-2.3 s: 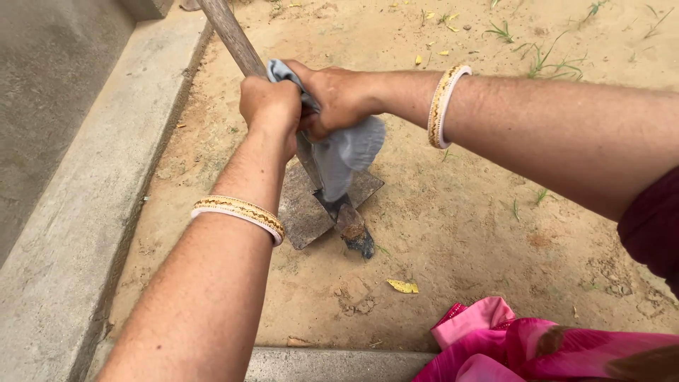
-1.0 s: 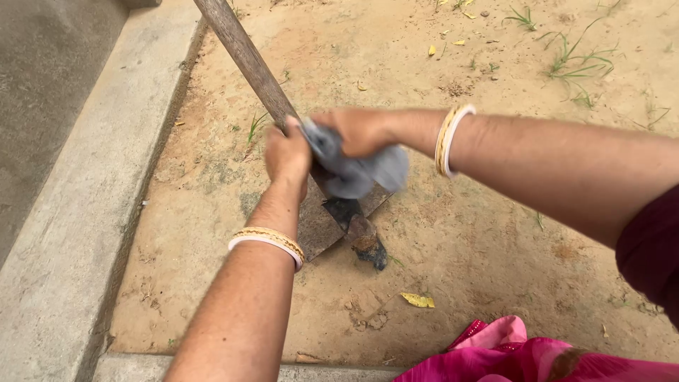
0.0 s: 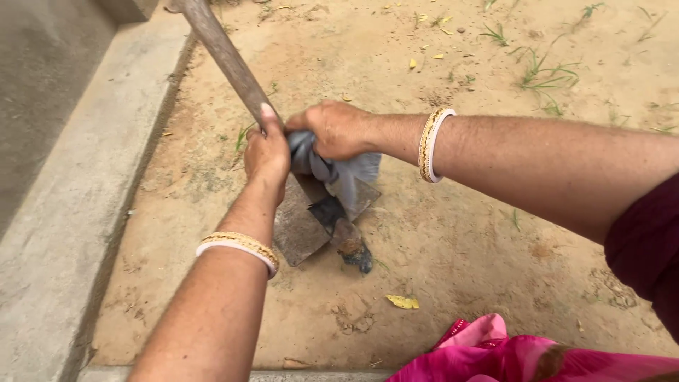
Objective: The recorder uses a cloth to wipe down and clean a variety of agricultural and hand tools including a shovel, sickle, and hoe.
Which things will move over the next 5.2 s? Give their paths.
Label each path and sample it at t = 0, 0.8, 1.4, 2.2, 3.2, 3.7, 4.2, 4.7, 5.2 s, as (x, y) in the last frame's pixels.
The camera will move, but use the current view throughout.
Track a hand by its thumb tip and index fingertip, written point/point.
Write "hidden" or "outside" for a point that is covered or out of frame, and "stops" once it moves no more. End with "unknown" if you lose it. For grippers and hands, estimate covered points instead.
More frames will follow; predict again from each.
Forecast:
wooden-handled hoe: (296, 164) (308, 165) (311, 170) (310, 162) (314, 163) (315, 168) (312, 166) (317, 169) (311, 167)
grey cloth: (333, 168) (333, 157) (353, 180) (342, 162) (359, 181) (391, 160) (341, 157) (347, 156) (332, 138)
left hand: (270, 114)/(258, 133) (278, 107)/(257, 121) (311, 144)/(285, 105) (298, 127)/(260, 117) (303, 123)/(265, 122) (318, 151)/(291, 152) (289, 115)/(282, 137) (309, 128)/(286, 136) (335, 149)/(314, 136)
right hand: (325, 146)/(290, 139) (323, 132)/(298, 130) (348, 154)/(316, 151) (327, 137)/(303, 132) (342, 162)/(320, 161) (372, 148)/(360, 144) (315, 123)/(301, 117) (322, 122)/(318, 124) (324, 108)/(319, 108)

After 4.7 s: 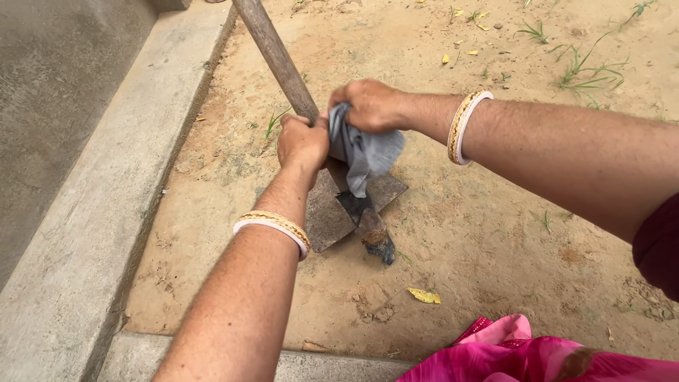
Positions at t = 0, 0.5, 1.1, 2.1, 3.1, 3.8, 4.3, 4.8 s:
grey cloth: (363, 147) (349, 128) (350, 142) (347, 157) (335, 146) (384, 206) (357, 191) (354, 192)
left hand: (326, 118)/(303, 125) (352, 139)/(331, 126) (346, 137)/(321, 127) (322, 125)/(322, 106) (298, 136)/(284, 124) (360, 224)/(347, 216) (324, 191)/(314, 187) (334, 141)/(337, 157)
right hand: (340, 111)/(336, 114) (343, 97)/(338, 98) (345, 113)/(347, 99) (341, 125)/(344, 115) (355, 107)/(354, 100) (400, 181)/(388, 188) (368, 165)/(358, 160) (338, 190)/(345, 141)

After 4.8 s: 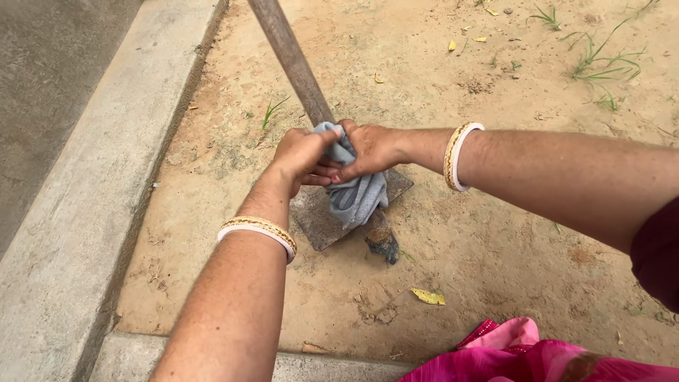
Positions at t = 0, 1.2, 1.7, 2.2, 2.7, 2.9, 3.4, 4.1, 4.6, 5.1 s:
wooden-handled hoe: (337, 153) (333, 152) (331, 155) (326, 158) (349, 156) (372, 151) (380, 146) (371, 149) (362, 153) (351, 153)
grey cloth: (353, 186) (366, 157) (373, 161) (380, 150) (398, 170) (420, 137) (407, 171) (427, 165) (412, 173) (422, 148)
left hand: (332, 134)/(335, 149) (341, 128)/(318, 137) (335, 135)/(318, 140) (328, 139)/(318, 136) (360, 151)/(355, 143) (388, 160)/(375, 146) (388, 182)/(386, 161) (381, 181)/(380, 166) (371, 171)/(366, 158) (366, 169)/(357, 156)
right hand: (337, 184)/(343, 133) (367, 158)/(356, 139) (380, 146)/(358, 127) (392, 134)/(367, 118) (387, 148)/(367, 135) (407, 122)/(396, 115) (389, 157)/(379, 153) (432, 138)/(413, 136) (406, 158)/(384, 139) (415, 130)/(403, 121)

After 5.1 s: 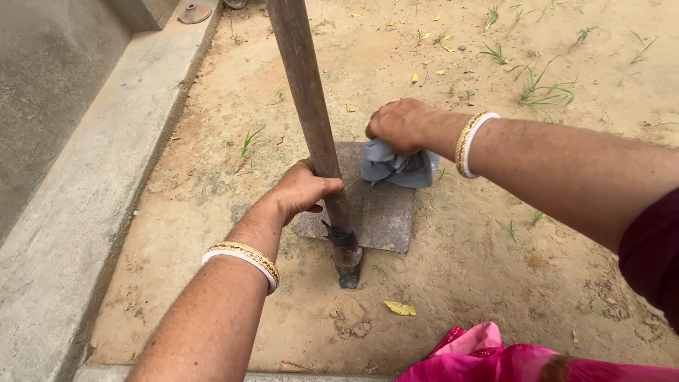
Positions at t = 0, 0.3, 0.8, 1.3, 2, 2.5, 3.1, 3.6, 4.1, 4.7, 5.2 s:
wooden-handled hoe: (327, 173) (327, 172) (327, 173) (329, 173) (327, 173) (330, 176) (342, 176) (337, 177) (336, 176) (343, 177) (347, 178)
grey cloth: (397, 167) (394, 168) (394, 169) (385, 170) (364, 119) (383, 185) (359, 208) (379, 190) (363, 155) (433, 213) (388, 153)
left hand: (341, 189)/(333, 176) (341, 189)/(334, 178) (341, 189)/(334, 177) (342, 189)/(334, 176) (342, 187)/(335, 174) (343, 186)/(332, 173) (356, 190)/(351, 176) (352, 188)/(343, 175) (353, 188)/(342, 174) (357, 187)/(344, 172) (362, 188)/(349, 171)
right hand: (389, 149)/(377, 140) (388, 144)/(370, 141) (390, 147)/(370, 145) (374, 153)/(362, 144) (388, 129)/(369, 113) (374, 169)/(369, 159) (336, 187)/(325, 171) (380, 189)/(363, 171) (373, 150)/(357, 129) (438, 197)/(429, 184) (387, 142)/(373, 133)

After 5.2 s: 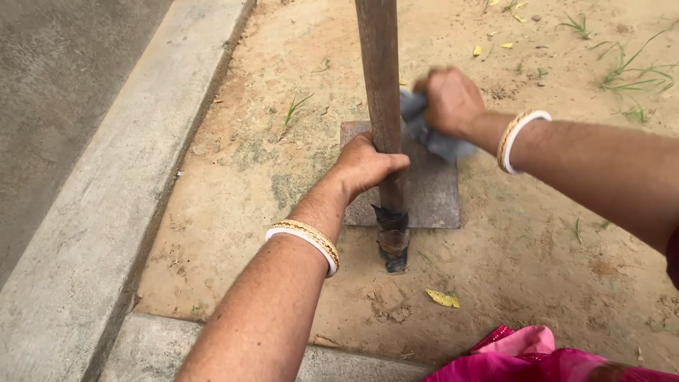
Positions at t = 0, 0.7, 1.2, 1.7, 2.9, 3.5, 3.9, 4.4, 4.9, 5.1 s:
wooden-handled hoe: (387, 152) (375, 154) (388, 156) (381, 158) (339, 154) (322, 168) (319, 163) (303, 174) (298, 165) (294, 171)
grey cloth: (431, 129) (452, 98) (418, 101) (461, 162) (407, 167) (373, 141) (384, 193) (365, 197) (412, 182) (398, 194)
left hand: (402, 163)/(388, 145) (391, 170)/(376, 156) (410, 176)/(388, 155) (401, 175)/(380, 156) (360, 145)/(345, 118) (321, 125)/(302, 112) (296, 110)/(290, 112) (275, 112)/(287, 115) (259, 111)/(264, 113) (267, 117)/(268, 119)
right hand: (431, 117)/(416, 107) (473, 129)/(483, 96) (428, 78)/(410, 57) (480, 142)/(479, 134) (416, 149)/(398, 140) (371, 120)/(372, 104) (415, 227)/(401, 210) (349, 184)/(337, 158) (431, 190)/(421, 187) (378, 165)/(366, 155)

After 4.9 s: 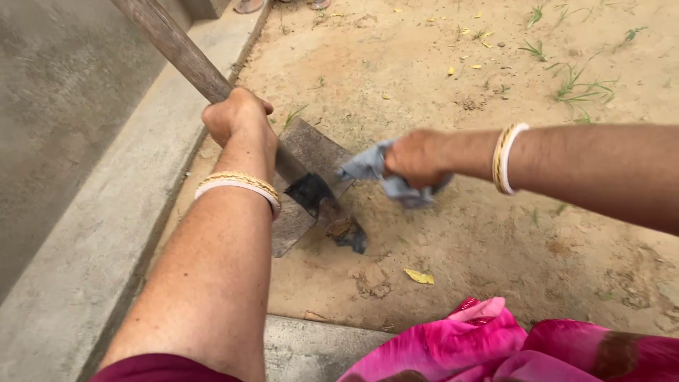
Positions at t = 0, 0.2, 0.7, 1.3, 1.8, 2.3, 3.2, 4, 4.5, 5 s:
wooden-handled hoe: (279, 155) (275, 161) (286, 155) (298, 154) (308, 155) (331, 155) (335, 149) (343, 152) (369, 159) (339, 154)
grey cloth: (389, 174) (371, 182) (369, 152) (337, 177) (365, 99) (365, 167) (376, 185) (379, 153) (326, 149) (375, 198)
left hand: (242, 102)/(246, 105) (249, 108)/(251, 111) (281, 112)/(279, 107) (306, 126)/(297, 104) (320, 136)/(316, 108) (348, 144)/(344, 97) (352, 132)/(340, 86) (358, 137)/(358, 114) (389, 133)/(386, 108) (359, 129)/(350, 95)
right hand: (407, 181)/(399, 179) (352, 153)/(342, 145) (371, 110)/(358, 90) (348, 156)/(330, 141) (378, 129)/(354, 110) (407, 173)/(402, 167) (398, 209)/(407, 197) (418, 155)/(404, 143) (382, 178)/(387, 175) (401, 223)/(394, 211)

